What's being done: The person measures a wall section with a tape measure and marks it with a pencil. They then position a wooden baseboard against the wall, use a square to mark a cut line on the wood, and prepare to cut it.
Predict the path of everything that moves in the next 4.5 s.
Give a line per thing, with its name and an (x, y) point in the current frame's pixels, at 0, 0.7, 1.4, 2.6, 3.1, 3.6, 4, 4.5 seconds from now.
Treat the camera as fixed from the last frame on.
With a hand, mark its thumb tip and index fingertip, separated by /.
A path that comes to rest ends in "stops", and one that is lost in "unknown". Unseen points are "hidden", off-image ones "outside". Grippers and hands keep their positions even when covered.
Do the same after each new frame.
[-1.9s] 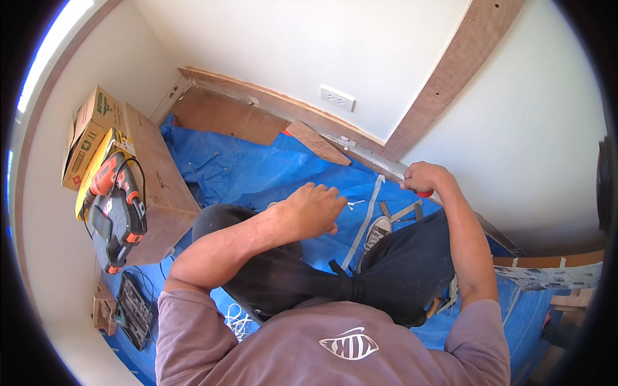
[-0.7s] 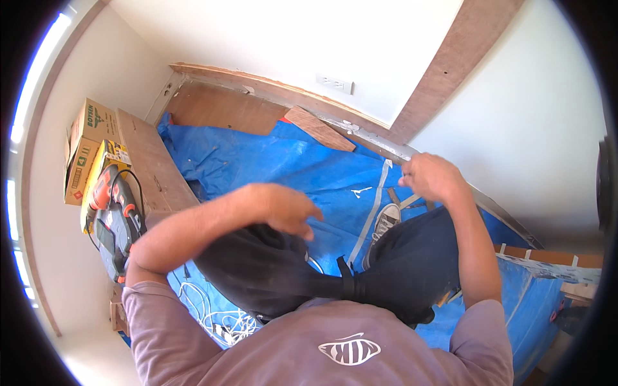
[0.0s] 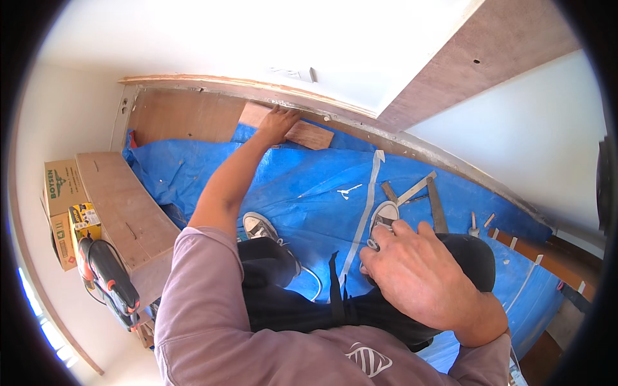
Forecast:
short plywood offcut: (288, 127) (189, 240) stops
left hand: (283, 138)/(295, 117) (267, 128)/(260, 122) (307, 108)/(301, 111) (304, 107)/(294, 106) (225, 154)/(225, 152) (244, 199)/(245, 184) (240, 159)/(241, 140) (232, 173)/(232, 152)
right hand: (381, 269)/(384, 263) (387, 277)/(385, 272) (386, 264)/(386, 259) (384, 265)/(391, 260) (368, 283)/(378, 273) (365, 220)/(383, 212) (366, 218)/(380, 206) (382, 221)/(393, 213)

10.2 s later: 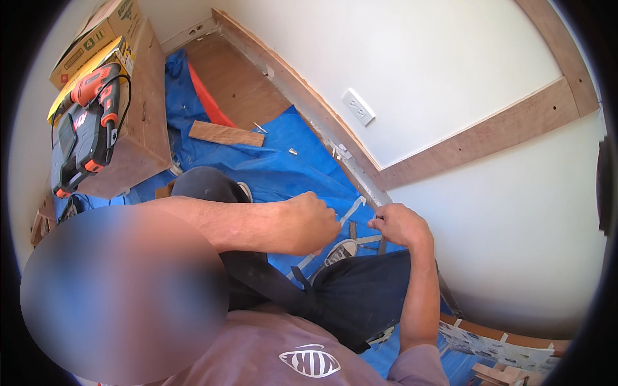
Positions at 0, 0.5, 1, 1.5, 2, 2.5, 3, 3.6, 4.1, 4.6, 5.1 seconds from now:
left hand: (314, 251)/(319, 231) (312, 250)/(319, 228) (312, 248)/(322, 225) (313, 248)/(318, 226) (313, 245)/(319, 224) (312, 243)/(319, 222) (314, 244)/(320, 223) (314, 244)/(318, 223) (313, 243)/(317, 221) (317, 239)/(320, 220) (308, 240)/(314, 218)

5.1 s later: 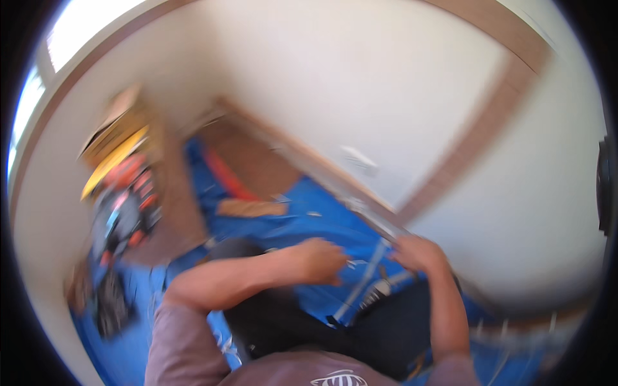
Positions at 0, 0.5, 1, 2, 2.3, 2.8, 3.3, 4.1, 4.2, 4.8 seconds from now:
red tape measure with yellow blade: hidden (378, 253) (387, 255) (404, 260) stops
left hand: (334, 284)/(337, 265) (295, 159)/(306, 160) (275, 194)/(280, 190) (290, 212)/(297, 206) (289, 211)/(296, 206) (286, 210)/(293, 204) stops
right hand: (389, 259)/(398, 255) (369, 252)/(372, 248) (384, 259)/(383, 257) (383, 249)/(393, 248) (383, 251)/(393, 246) (385, 251)/(395, 248) stops

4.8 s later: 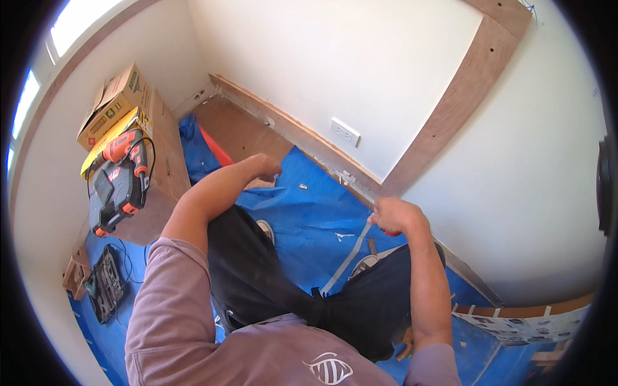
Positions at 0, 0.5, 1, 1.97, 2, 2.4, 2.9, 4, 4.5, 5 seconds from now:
red tape measure with yellow blade: (391, 233) (383, 175) (386, 144) (390, 199) (397, 200) (465, 244) (426, 244) (431, 244) stops
left hand: (270, 182)/(277, 177) (374, 143)/(394, 157) (377, 124)/(398, 147) (369, 189)/(365, 183) (361, 181)/(358, 175) (211, 86)/(215, 86) (323, 181)/(327, 182) (323, 230)/(320, 231) (325, 229)/(321, 230) (354, 191)/(355, 197)
right hand: (369, 221)/(382, 221) (389, 140)/(395, 152) (368, 140)/(386, 134) (378, 203)/(399, 173) (388, 203)/(404, 177) (458, 232)/(459, 241) (409, 232)/(416, 241) (415, 234)/(421, 239) (418, 238)/(424, 239) (419, 235)/(423, 244)

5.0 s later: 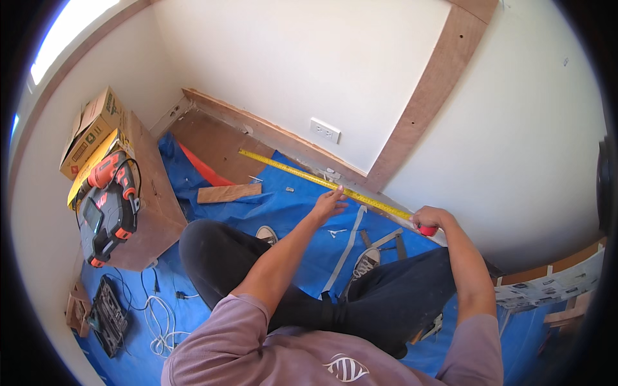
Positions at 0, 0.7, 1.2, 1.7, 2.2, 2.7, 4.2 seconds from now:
left hand: (340, 187)/(342, 192) (334, 186)/(337, 189) (335, 187)/(337, 190) (333, 190)/(335, 193) (332, 184)/(334, 185) (320, 187)/(323, 189) (313, 203)/(312, 202)

